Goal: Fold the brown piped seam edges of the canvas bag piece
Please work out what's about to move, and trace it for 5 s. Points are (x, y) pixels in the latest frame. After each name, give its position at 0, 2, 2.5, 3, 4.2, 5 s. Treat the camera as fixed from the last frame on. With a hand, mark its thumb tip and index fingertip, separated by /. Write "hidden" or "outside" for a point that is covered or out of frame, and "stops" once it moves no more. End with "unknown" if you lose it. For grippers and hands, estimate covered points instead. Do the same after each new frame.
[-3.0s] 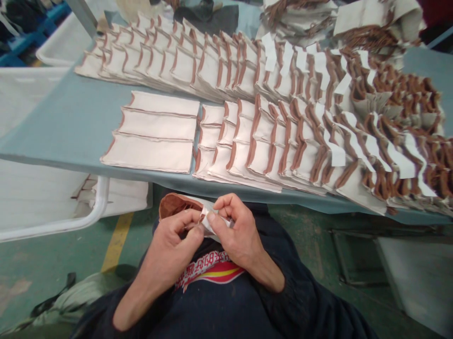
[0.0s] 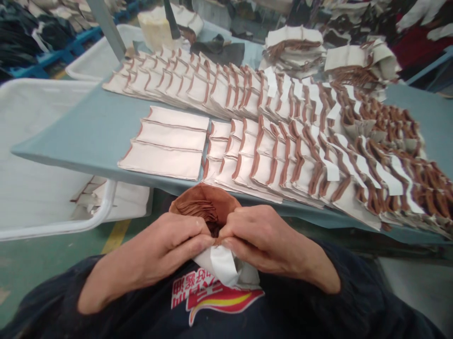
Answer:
cream canvas bag piece with brown piping: (214, 235) hidden (87, 201) stops
cream canvas bag piece with brown piping: (168, 142) (168, 142) (168, 142) hidden (227, 216) (222, 230)
right hand: (222, 241)/(224, 251) (212, 221)/(216, 231) (209, 226)/(207, 229) (204, 217)/(205, 203) (241, 222)/(245, 222) (225, 223)/(227, 230)

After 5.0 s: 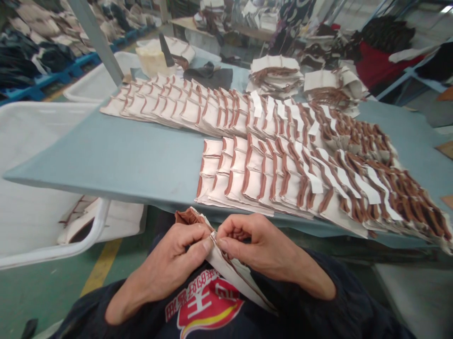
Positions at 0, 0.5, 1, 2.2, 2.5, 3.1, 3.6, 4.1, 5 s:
cream canvas bag piece with brown piping: (216, 250) (213, 257) (214, 248) (211, 240) (214, 253) (216, 257) (211, 244) (214, 254) (215, 258)
left hand: (214, 238)/(198, 263) (205, 243)/(196, 268) (214, 243)/(205, 268) (212, 243)/(207, 258) (213, 248)/(208, 264) (214, 247)/(209, 267) (212, 248)/(213, 263) (212, 250)/(212, 268) (216, 251)/(216, 272)
right hand: (218, 244)/(220, 250) (218, 255)/(210, 255) (224, 245)/(223, 253) (221, 240)/(221, 246) (217, 247)/(220, 252) (220, 248)/(222, 251) (222, 244)/(223, 254) (219, 247)/(220, 252) (222, 249)/(225, 254)

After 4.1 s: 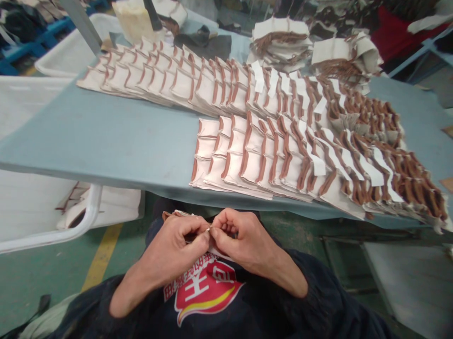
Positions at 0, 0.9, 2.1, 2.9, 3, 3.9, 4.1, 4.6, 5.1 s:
cream canvas bag piece with brown piping: (209, 237) (210, 241) (204, 239) (202, 230) (203, 230) (210, 243) (210, 246) (193, 238) (195, 234)
left hand: (206, 234)/(207, 251) (210, 235)/(210, 255) (204, 242)/(206, 261) (205, 236)/(210, 257) (205, 237)/(209, 258) (200, 234)/(209, 245) (201, 236)/(209, 252) (194, 232)/(201, 255) (198, 227)/(190, 248)
right hand: (213, 231)/(215, 236) (216, 233)/(220, 238) (211, 238)/(217, 240) (219, 237)/(216, 243) (219, 236)/(216, 243) (219, 229)/(219, 235) (217, 221)/(212, 224) (202, 252)/(196, 212) (195, 246)/(202, 243)

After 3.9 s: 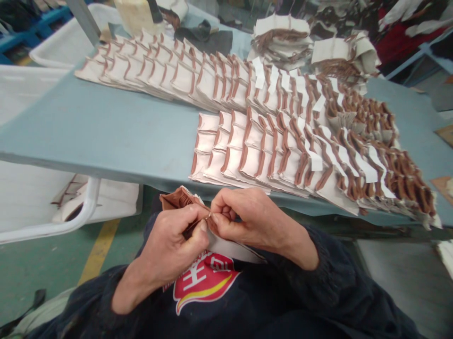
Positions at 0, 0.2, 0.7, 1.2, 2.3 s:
cream canvas bag piece with brown piping: (209, 231) (209, 233) (193, 224) (194, 223) (194, 236)
left hand: (200, 222)/(208, 233) (201, 223)/(208, 239) (194, 218)/(201, 240) (197, 216)/(189, 237) (189, 199)/(191, 219)
right hand: (218, 218)/(219, 224) (216, 211)/(212, 214) (202, 237)/(196, 199) (194, 235)/(201, 233) (203, 239)/(214, 246)

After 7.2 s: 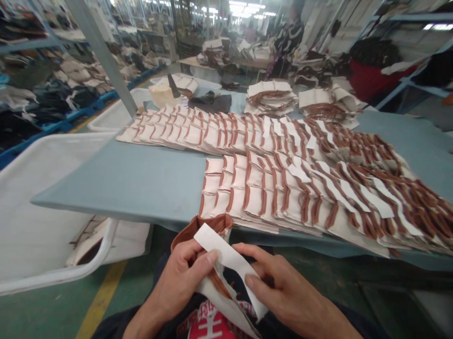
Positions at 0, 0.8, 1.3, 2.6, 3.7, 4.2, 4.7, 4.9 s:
cream canvas bag piece with brown piping: (210, 268) (220, 254) (212, 260) (203, 266) (197, 271) (203, 270) (213, 267) (210, 268)
white strip: (231, 265) (227, 242) (224, 247) (233, 267) (223, 266) (227, 268) (232, 290) (229, 293)
left hand: (219, 252)/(223, 263) (230, 246)/(231, 257) (221, 265)/(224, 265) (210, 246)/(210, 269) (199, 248)/(209, 269) (213, 268)/(215, 276) (213, 267)/(214, 282) (213, 269)/(215, 284)
right hand: (245, 278)/(228, 252) (237, 254)/(232, 247) (223, 247)/(217, 243) (222, 261)/(224, 271) (211, 258)/(220, 267) (213, 264)/(225, 268) (211, 269)/(225, 271) (213, 268)/(225, 271)

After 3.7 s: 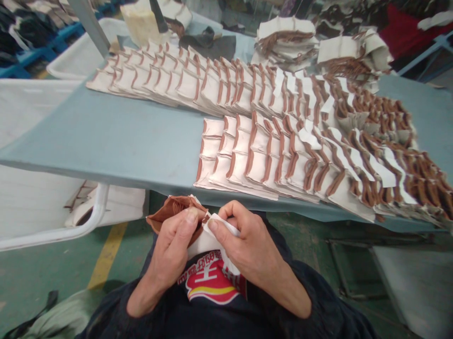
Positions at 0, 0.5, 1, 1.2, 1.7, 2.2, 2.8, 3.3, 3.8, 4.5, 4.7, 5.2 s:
cream canvas bag piece with brown piping: (195, 234) (201, 232) (211, 229) (209, 230) (207, 241) (215, 251) (205, 248) (210, 251) (223, 253) (217, 250) (216, 253) (225, 253)
white strip: (223, 229) (227, 230) (232, 250) (229, 253) (229, 269) (229, 289) (209, 287) (213, 288) (222, 284) (222, 302) (219, 307) (235, 324)
left hand: (196, 211)/(207, 231) (213, 230)/(214, 238) (212, 229)/(213, 243) (212, 231)/(214, 245) (213, 236)/(214, 252) (210, 250)/(218, 266) (191, 246)/(202, 253) (194, 242)/(212, 247) (204, 248)/(228, 247) (215, 249)/(208, 267) (214, 255)/(202, 271) (225, 269)/(207, 299)
right hand: (209, 221)/(219, 229) (212, 227)/(224, 230) (210, 231)/(224, 233) (213, 231)/(224, 233) (216, 227)/(228, 239) (230, 245)/(223, 212) (200, 253)/(223, 246) (201, 254)/(228, 250) (222, 234)/(229, 251) (230, 259)/(230, 265) (228, 260)/(226, 266) (236, 277)/(239, 282)

